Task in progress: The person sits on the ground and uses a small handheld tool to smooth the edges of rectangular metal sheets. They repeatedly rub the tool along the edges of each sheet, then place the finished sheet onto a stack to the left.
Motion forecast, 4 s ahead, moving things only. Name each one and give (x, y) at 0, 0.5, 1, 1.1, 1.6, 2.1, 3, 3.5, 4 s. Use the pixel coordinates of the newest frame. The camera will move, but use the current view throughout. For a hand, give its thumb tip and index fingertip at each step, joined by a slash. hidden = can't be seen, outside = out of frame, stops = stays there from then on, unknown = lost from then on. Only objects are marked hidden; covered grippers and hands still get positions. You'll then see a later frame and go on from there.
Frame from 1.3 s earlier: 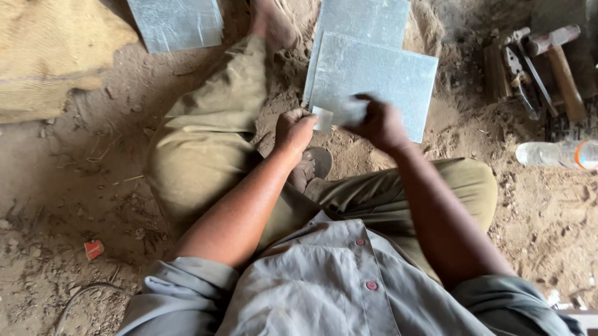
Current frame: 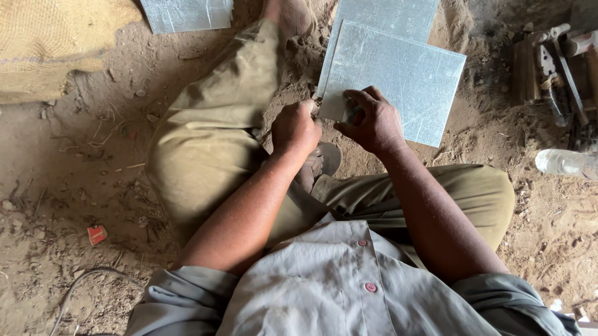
large rectangular metal sheet: (394, 84) (394, 84) (394, 84) (394, 84) (394, 84) (394, 84) (394, 84) (386, 96) (381, 64)
small round orange tool: (356, 114) (358, 114) (370, 80) (359, 78) (315, 70) (328, 76) (375, 111) (356, 146) (517, 215)
small square metal piece: (332, 108) (334, 107) (331, 96) (331, 96) (324, 89) (320, 87) hidden hidden (510, 197)
left hand: (314, 119)/(313, 110) (317, 118)/(316, 109) (330, 97)/(323, 119) (328, 97)/(324, 121) (325, 94)/(322, 119) (325, 95)/(321, 118) (327, 93)/(321, 103) (332, 101)/(305, 105) (364, 29)/(357, 38)
right hand: (335, 127)/(345, 94) (336, 124)/(348, 97) (367, 87)/(375, 68) (356, 84)/(361, 66) (314, 71)/(306, 56) (328, 79)/(319, 62) (378, 97)/(374, 91) (342, 159)/(354, 131) (486, 204)/(507, 204)

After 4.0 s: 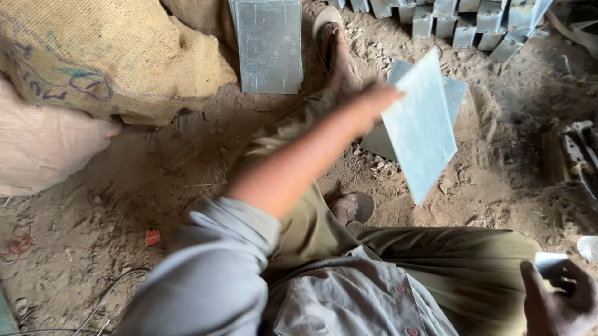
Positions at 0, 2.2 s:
large rectangular metal sheet: (420, 126) (292, 37)
left hand: (407, 95)/(401, 101) (307, 79)/(298, 54)
right hand: (524, 267)/(548, 270) (473, 206)/(492, 208)

